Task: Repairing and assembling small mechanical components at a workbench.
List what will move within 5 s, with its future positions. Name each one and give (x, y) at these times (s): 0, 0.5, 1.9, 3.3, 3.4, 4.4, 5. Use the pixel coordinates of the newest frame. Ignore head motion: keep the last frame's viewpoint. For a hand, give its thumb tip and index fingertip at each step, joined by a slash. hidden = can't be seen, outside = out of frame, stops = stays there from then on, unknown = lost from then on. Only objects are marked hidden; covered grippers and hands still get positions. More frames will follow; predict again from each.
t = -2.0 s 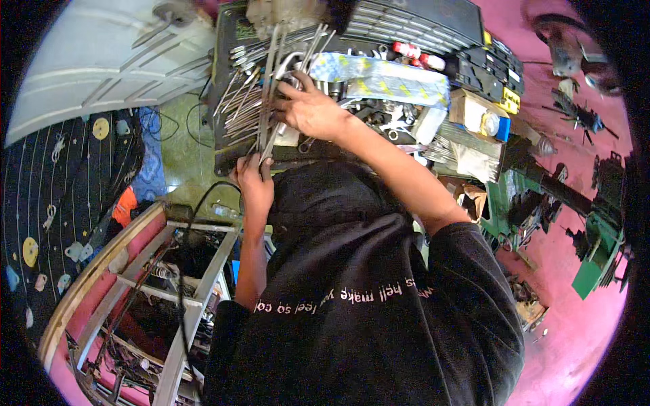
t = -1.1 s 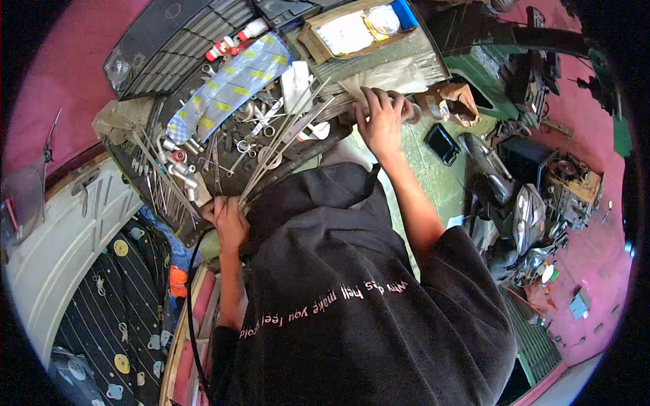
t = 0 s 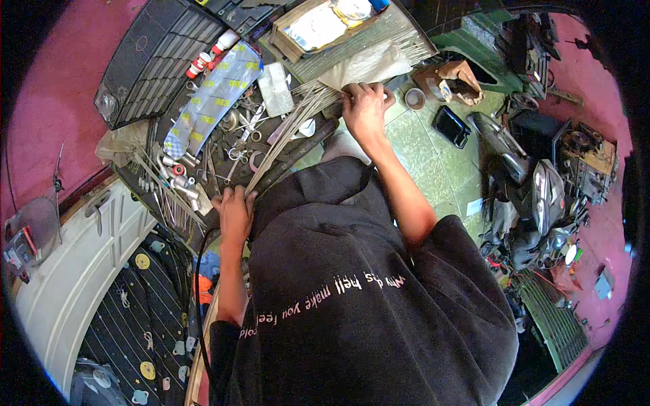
bunch of thin metal rods: (283, 141) (285, 144) (294, 129) hidden hidden hidden hidden
bunch of thin metal rods: (162, 185) (162, 185) (162, 185) (162, 185) (162, 185) (169, 183) (176, 175)
left hand: (248, 192)/(244, 194) (245, 202)/(240, 204) (251, 189)/(247, 189) (321, 102)/(318, 96) (323, 101)/(320, 95) (206, 216)/(197, 219) (213, 205)/(202, 207)
right hand: (345, 96)/(346, 91) (346, 97)/(345, 90) (345, 99)/(344, 91) (335, 104)/(334, 98) (335, 105)/(334, 98) (252, 140)/(247, 130) (187, 189)/(179, 187)

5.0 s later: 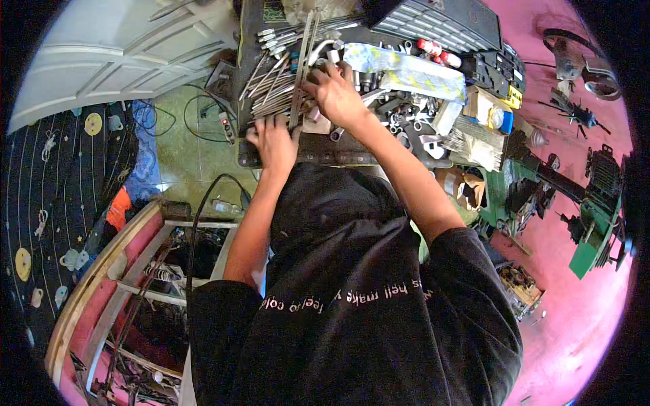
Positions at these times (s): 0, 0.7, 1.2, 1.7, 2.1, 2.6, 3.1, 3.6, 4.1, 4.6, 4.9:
bunch of thin metal rods: (303, 71) (309, 58) (312, 57) (344, 73) (418, 119) (430, 152) (433, 151) (446, 144) (453, 144) (462, 142) hidden
left hand: (298, 130)/(284, 121) (297, 127)/(289, 119) (289, 129)/(286, 123) (292, 145)/(292, 143) (341, 148)/(341, 148) (360, 163)/(364, 159) (372, 160)/(376, 153) (395, 142)/(399, 136) (423, 139)/(426, 135) (442, 144)/(442, 140) (447, 144)/(451, 137)
right hand: (316, 94)/(305, 84) (307, 88)/(309, 84) (309, 91)/(303, 83) (329, 110)/(318, 102) (401, 134)/(392, 118) (455, 153)/(462, 150) (458, 152)/(458, 151) (456, 153)/(456, 151) (450, 158)/(454, 150) (450, 158)/(452, 151) (456, 161)/(461, 152)

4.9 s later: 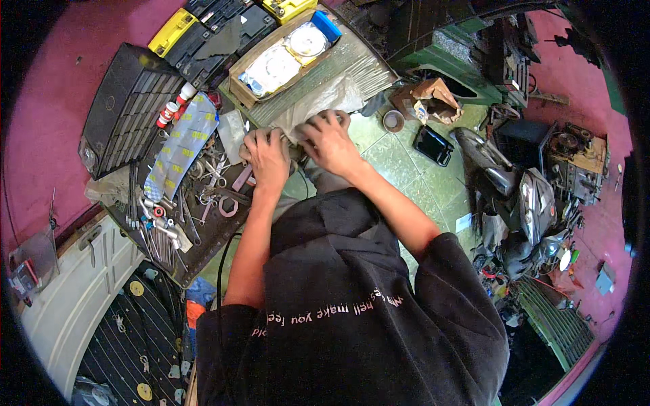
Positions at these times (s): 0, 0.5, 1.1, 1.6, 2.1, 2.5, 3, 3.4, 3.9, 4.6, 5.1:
plastic-wrapped bundle of metal rods: (325, 105) (324, 106) (322, 113) (326, 115) (330, 108) (328, 108) (319, 140) (308, 127) (289, 73) (282, 60) (283, 59)
left hand: (283, 141)/(278, 132) (318, 126)/(299, 99) (314, 133)/(301, 106) (315, 131)/(308, 112) (318, 130)/(307, 107) (300, 139)/(289, 120) (285, 169)/(271, 151) (274, 157)/(265, 142) (255, 114)/(245, 97) (255, 117)/(226, 96) (266, 105)/(235, 87)
right hand: (309, 145)/(304, 131) (349, 99)/(326, 75) (339, 102)/(326, 92) (336, 103)/(333, 99) (346, 94)/(336, 90) (363, 88)/(351, 79) (351, 119)/(342, 111) (339, 105)/(330, 98) (321, 58)/(307, 48) (318, 61)/(292, 34) (316, 57)/(304, 24)

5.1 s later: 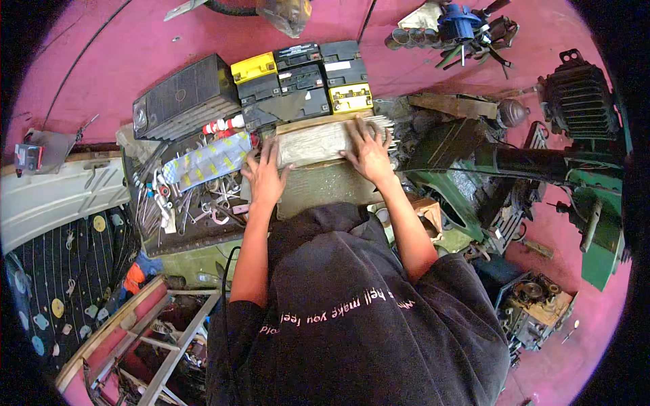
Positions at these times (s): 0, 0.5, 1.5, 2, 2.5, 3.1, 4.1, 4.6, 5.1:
left hand: (289, 168)/(275, 141) (264, 169)/(255, 148) (262, 175)/(257, 167) (275, 176)/(272, 173) (273, 172)/(263, 169) (279, 174)/(264, 170) (288, 160)/(273, 145) (288, 177)/(271, 163) (284, 183)/(273, 173)
right hand: (344, 152)/(351, 121) (394, 145)/(397, 117) (390, 141)/(394, 137) (389, 144)/(391, 139) (390, 139)/(394, 123) (390, 135)/(394, 119) (385, 136)/(386, 115) (387, 149)/(389, 131) (388, 152)/(389, 139)

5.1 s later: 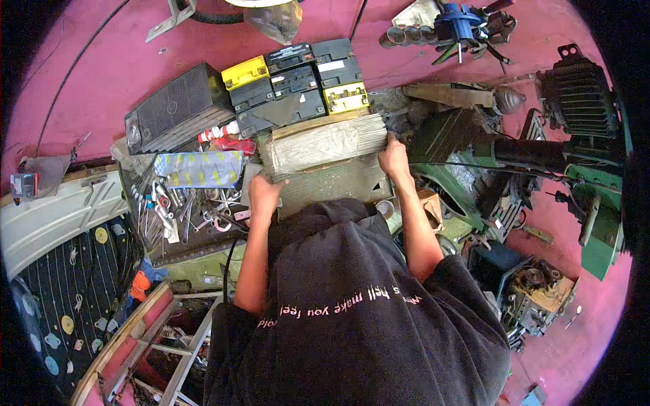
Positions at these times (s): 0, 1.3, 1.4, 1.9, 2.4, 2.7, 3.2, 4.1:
long blue and yellow plastic packet: (198, 168) (198, 168) (198, 168) (198, 168) (198, 168) (198, 168) (183, 177) (189, 167)
left hand: (282, 187)/(270, 178) (274, 159)/(261, 152) (271, 159)/(261, 152) (267, 176)/(250, 162) (251, 217)/(241, 213) (236, 217)/(227, 216) (209, 200)/(198, 200) (211, 177)/(209, 177)
right hand: (384, 148)/(384, 136) (380, 133)/(379, 111) (380, 134)/(378, 111) (378, 142)/(381, 121) (329, 154)/(319, 138) (294, 170)/(282, 162) (235, 179)/(226, 181) (194, 183)/(197, 177)

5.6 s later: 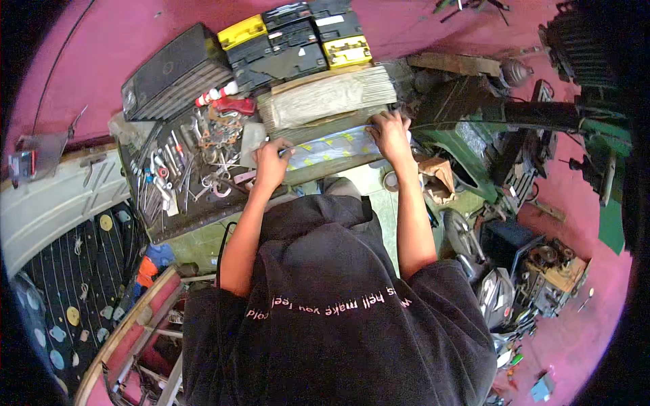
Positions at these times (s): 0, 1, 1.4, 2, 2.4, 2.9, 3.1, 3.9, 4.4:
left hand: (293, 152)/(289, 147) (270, 151)/(257, 142) (226, 177)/(218, 174) (166, 186)/(159, 185) (154, 169)/(143, 162) (155, 163)/(153, 158) (148, 166)/(147, 162) (223, 197)/(221, 194) (223, 190)/(221, 186)
right hand: (370, 129)/(373, 123) (393, 139)/(394, 124) (362, 126)/(360, 113) (221, 159)/(213, 150) (169, 146)/(166, 141) (170, 132)/(170, 128) (169, 131)/(169, 126) (241, 155)/(235, 149) (253, 176)/(250, 163)

